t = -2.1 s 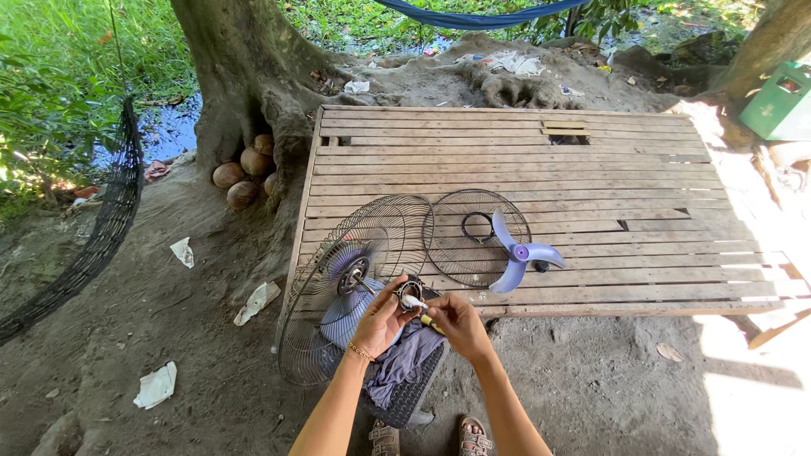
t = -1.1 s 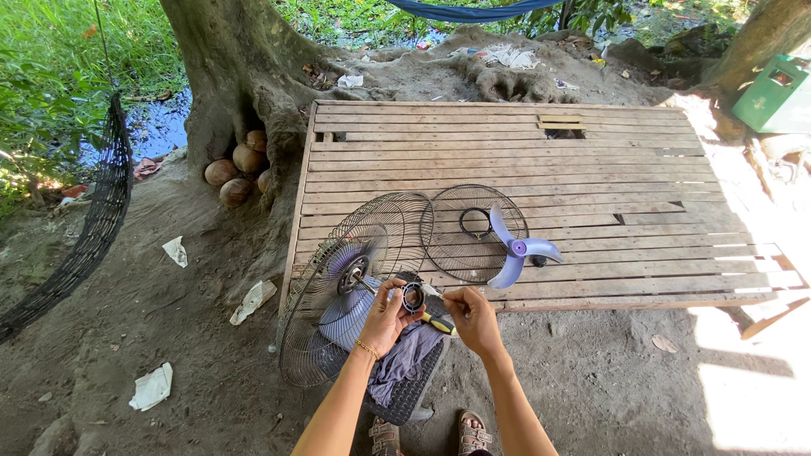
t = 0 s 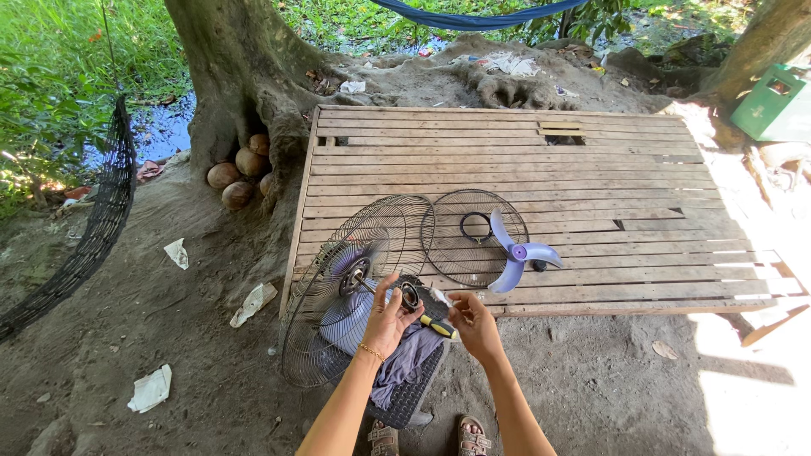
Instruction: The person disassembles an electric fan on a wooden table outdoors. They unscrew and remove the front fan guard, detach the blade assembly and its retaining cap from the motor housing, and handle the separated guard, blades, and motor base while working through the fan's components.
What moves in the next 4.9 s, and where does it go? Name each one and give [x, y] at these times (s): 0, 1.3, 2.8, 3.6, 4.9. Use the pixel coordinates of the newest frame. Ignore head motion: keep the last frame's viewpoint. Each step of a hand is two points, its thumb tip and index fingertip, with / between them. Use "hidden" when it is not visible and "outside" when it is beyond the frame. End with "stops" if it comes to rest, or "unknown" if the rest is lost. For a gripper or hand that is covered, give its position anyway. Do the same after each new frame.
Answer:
black plastic fan lock nut: [407, 295] [410, 297] [413, 311] stops
small white-tipped cleaning brush: [444, 299] [424, 312] [435, 302] [437, 303] [422, 302]
left hand: [397, 289]/[398, 278] [395, 291]/[398, 294] [424, 323]/[409, 292] stops
right hand: [448, 307]/[446, 301] [431, 320]/[431, 315] [448, 305]/[445, 299] [447, 308]/[447, 304] [433, 303]/[428, 297]

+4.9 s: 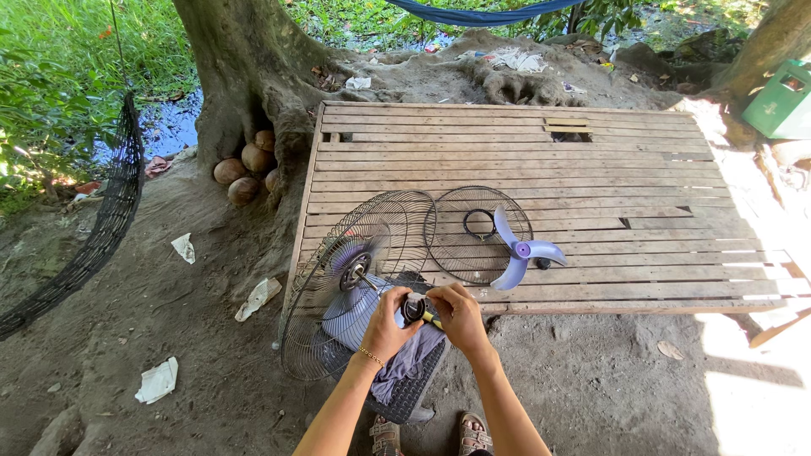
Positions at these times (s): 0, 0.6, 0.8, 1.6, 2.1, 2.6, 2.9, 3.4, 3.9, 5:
black plastic fan lock nut: [412, 307] [412, 303] [412, 302] [407, 303] [399, 299] [399, 301] [397, 305] [405, 313] [396, 311] [404, 307]
small white-tipped cleaning brush: [423, 298] [428, 306] [425, 310] [418, 314] [425, 295] [417, 314] [424, 308] [418, 304] [421, 317] [408, 319]
left hand: [421, 322]/[406, 289] [420, 319]/[407, 284] [419, 317]/[408, 285] [409, 313]/[401, 293] [404, 307]/[391, 289] [406, 313]/[391, 291] [408, 316]/[391, 291] [412, 326]/[395, 299] [408, 323]/[391, 297] [410, 323]/[395, 292]
right hand: [434, 299]/[429, 293] [433, 310]/[435, 306] [432, 311]/[432, 308] [429, 317]/[428, 312] [436, 302]/[435, 297] [429, 318]/[428, 314] [434, 310]/[432, 306] [431, 309]/[428, 303] [430, 319]/[432, 315] [418, 323]/[416, 317]

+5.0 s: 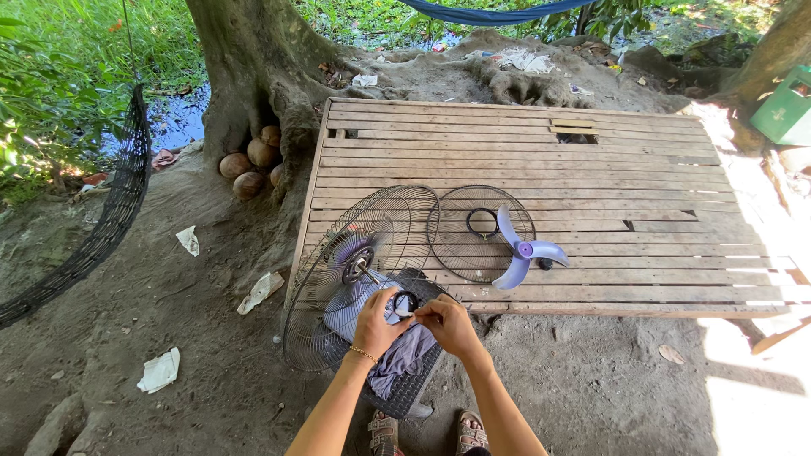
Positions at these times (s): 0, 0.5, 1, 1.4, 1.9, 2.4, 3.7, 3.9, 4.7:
small white-tipped cleaning brush: [409, 314] [423, 304] [417, 305] [412, 312] [422, 309] [421, 298] [417, 303] stops
right hand: [419, 318]/[418, 313] [431, 306]/[431, 298] [426, 304]/[421, 301] [413, 318]/[415, 317] [431, 303]/[421, 308] [430, 303]/[428, 296] [422, 306]/[422, 299] [421, 311]/[419, 305] [417, 312]/[417, 309]

